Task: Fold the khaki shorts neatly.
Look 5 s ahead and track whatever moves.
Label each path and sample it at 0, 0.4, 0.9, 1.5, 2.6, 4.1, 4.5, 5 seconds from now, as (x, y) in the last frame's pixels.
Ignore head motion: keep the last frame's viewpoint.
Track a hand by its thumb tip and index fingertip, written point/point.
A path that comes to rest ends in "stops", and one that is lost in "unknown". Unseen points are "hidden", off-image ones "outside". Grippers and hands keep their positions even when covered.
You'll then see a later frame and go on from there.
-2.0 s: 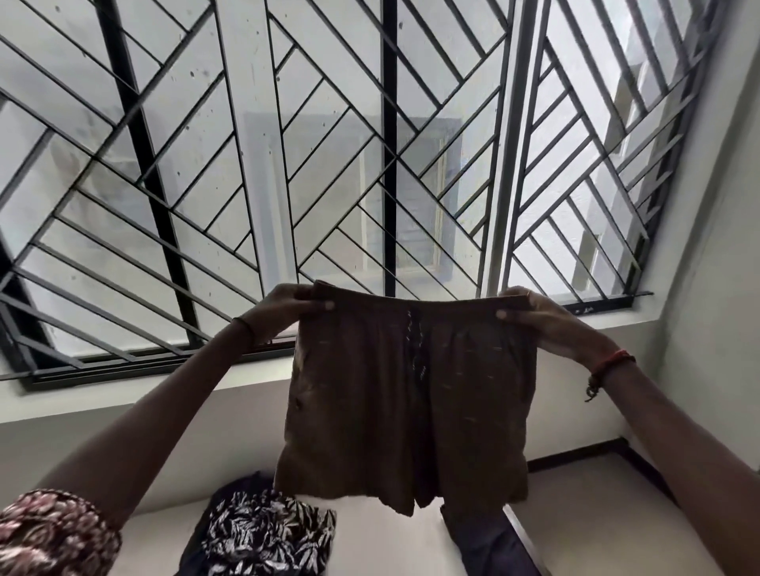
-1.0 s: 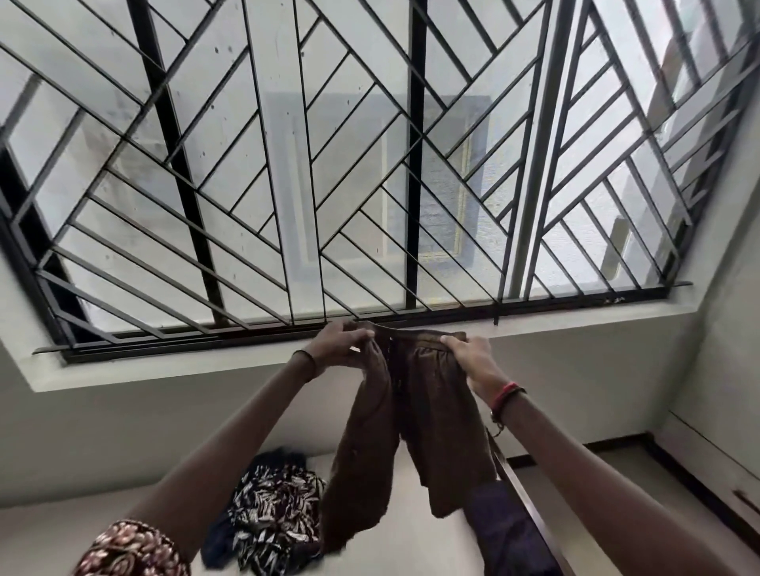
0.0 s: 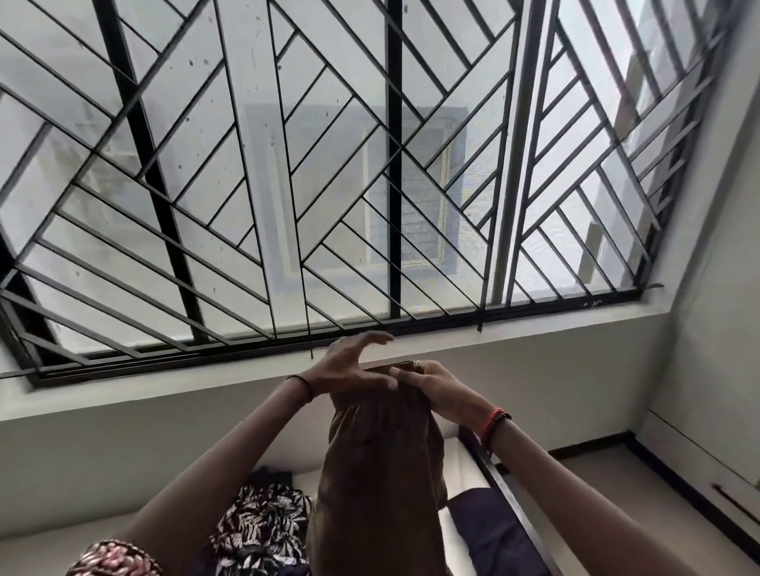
khaki shorts: (378, 485) (385, 482) (369, 527) outside outside outside outside outside
left hand: (394, 386)/(395, 346) (376, 409)/(366, 400) (345, 486)/(365, 457) (340, 560)/(338, 562) outside outside outside outside
right hand: (390, 374)/(380, 378) (408, 383)/(399, 386) (395, 476)/(402, 454) (377, 561)/(382, 550) outside outside outside outside

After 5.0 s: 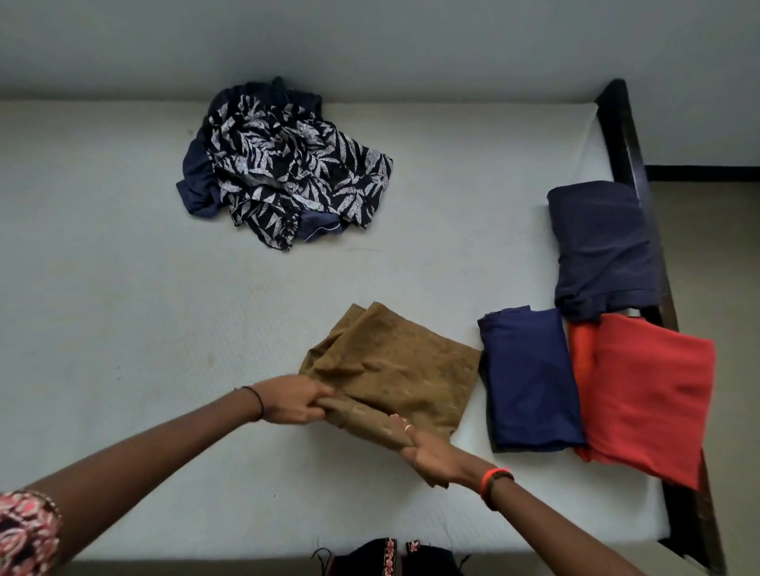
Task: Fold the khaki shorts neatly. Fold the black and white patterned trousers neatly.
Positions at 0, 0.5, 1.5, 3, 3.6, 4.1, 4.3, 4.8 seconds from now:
khaki shorts: (392, 380) (398, 360) (396, 354) (536, 371) (544, 366) (527, 359) stops
left hand: (327, 412)/(339, 403) (372, 307)/(366, 297) (372, 337)/(377, 335) (528, 413)/(504, 402) (481, 365)/(447, 344) (339, 253)/(335, 246) (334, 226)/(331, 206) (337, 222)/(338, 196)
right hand: (403, 450)/(390, 432) (453, 359)/(458, 353) (420, 343)/(437, 331) (562, 391)/(568, 390) (543, 377)/(554, 353) (409, 254)/(412, 232) (377, 229)/(379, 208) (359, 209)/(358, 210)

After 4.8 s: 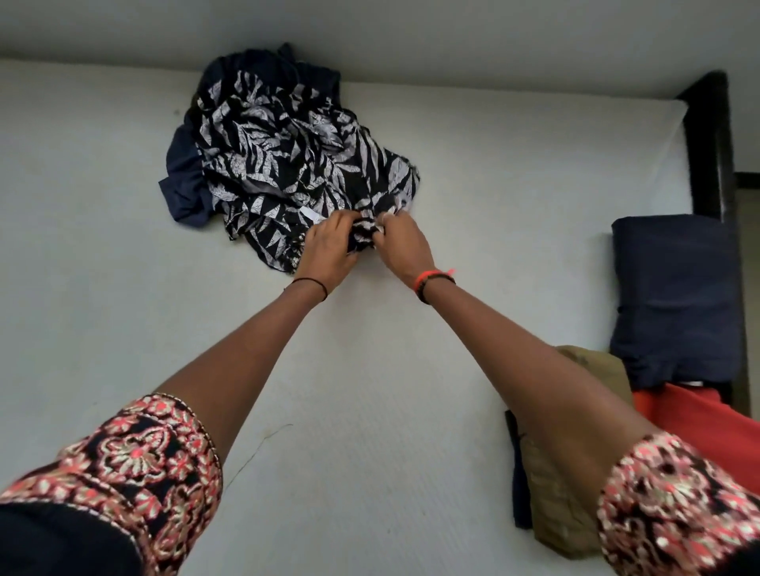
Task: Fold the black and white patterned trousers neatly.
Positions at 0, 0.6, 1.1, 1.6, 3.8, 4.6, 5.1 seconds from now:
black and white leaf-patterned trousers: (297, 166) (333, 200) (373, 198) hidden hidden hidden hidden
left hand: (353, 247)/(356, 214) (314, 253)/(335, 228) outside/(372, 0) unknown
right hand: (382, 233)/(380, 232) (529, 337)/(508, 332) unknown

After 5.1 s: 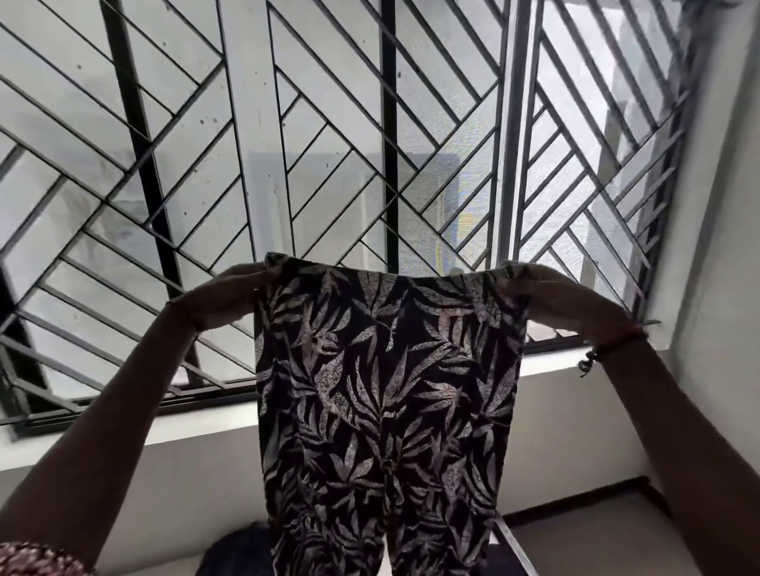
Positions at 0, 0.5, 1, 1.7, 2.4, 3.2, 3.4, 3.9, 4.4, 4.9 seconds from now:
black and white leaf-patterned trousers: (386, 433) (392, 461) (395, 460) (386, 457) (370, 433) (359, 428) (361, 425) (355, 425) (343, 426) (351, 444)
right hand: (503, 286)/(494, 285) (451, 317)/(454, 321) (398, 324)/(394, 324) (387, 286)/(383, 289) (416, 243)/(406, 247) (411, 405)/(406, 400) (420, 404)/(420, 404) (408, 416)/(403, 431) (381, 470)/(382, 458) (425, 462)/(423, 458)

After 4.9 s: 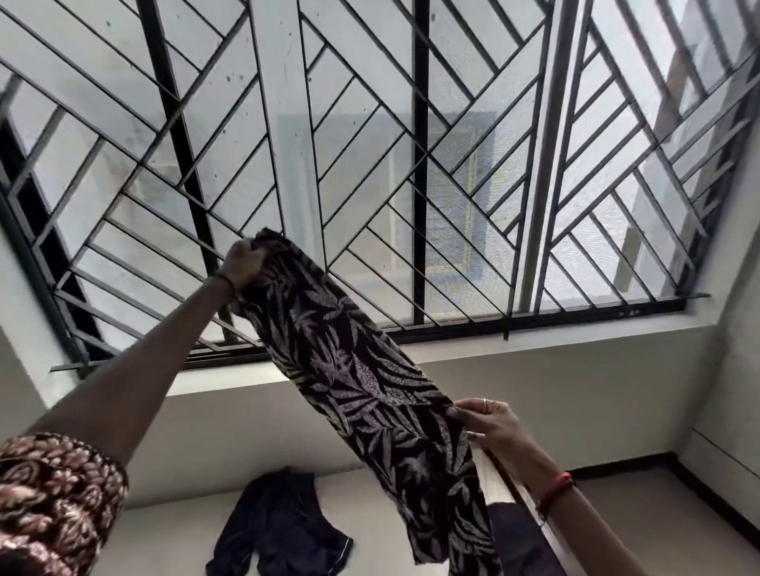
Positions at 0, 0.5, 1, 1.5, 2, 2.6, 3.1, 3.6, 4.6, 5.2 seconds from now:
black and white leaf-patterned trousers: (374, 398) (384, 475) (378, 466) (377, 418) (377, 381) (379, 376) (393, 521) (383, 505) (344, 426) (417, 559)
left hand: (272, 247)/(271, 261) (351, 330)/(359, 325) (423, 404)/(415, 412) (398, 339)/(406, 341) (390, 283)/(396, 283) (342, 247)/(352, 251) (370, 366)/(385, 358) (421, 412)/(411, 427) (345, 345)/(332, 353) (348, 394)/(345, 398)
right hand: (446, 417)/(444, 415) (438, 411)/(436, 415) (422, 389)/(418, 392) (404, 387)/(409, 377) (413, 421)/(414, 419) (428, 430)/(428, 437) (420, 407)/(417, 410) (425, 400)/(419, 402) (475, 469)/(468, 458) (473, 418)/(469, 405)

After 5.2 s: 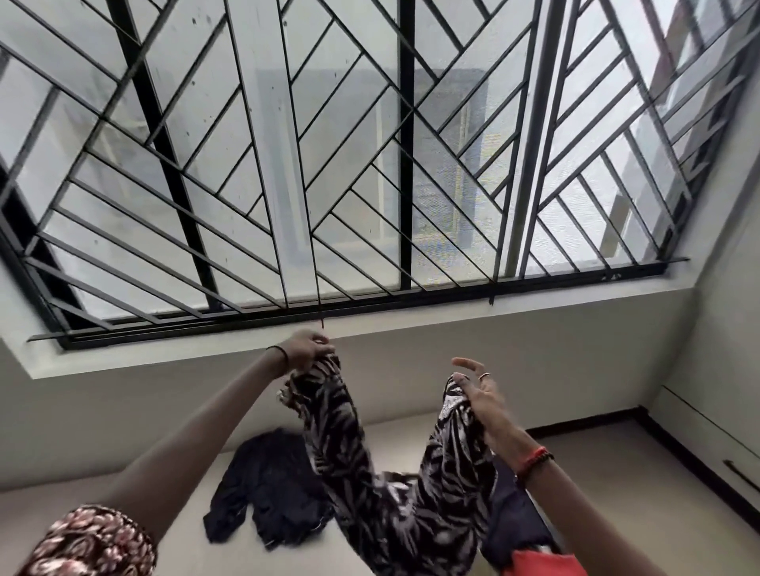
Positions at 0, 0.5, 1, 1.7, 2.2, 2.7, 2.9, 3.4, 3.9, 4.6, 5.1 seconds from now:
black and white leaf-patterned trousers: (398, 505) (419, 502) (421, 503) (401, 496) (400, 527) (362, 564) (353, 560) (375, 443) (365, 530) outside outside
left hand: (332, 355)/(329, 360) (386, 421)/(383, 423) (390, 402)/(388, 402) (395, 402)/(409, 424) (387, 467)/(398, 408) (345, 511)/(352, 512) (342, 500)/(345, 504) (357, 411)/(364, 406) outside outside outside
right hand: (453, 375)/(450, 364) (441, 435)/(441, 436) (444, 409)/(450, 409) (409, 451)/(398, 407) (386, 455)/(374, 436) (390, 521)/(383, 515) (379, 527)/(371, 502) (392, 420)/(383, 414) outside outside outside

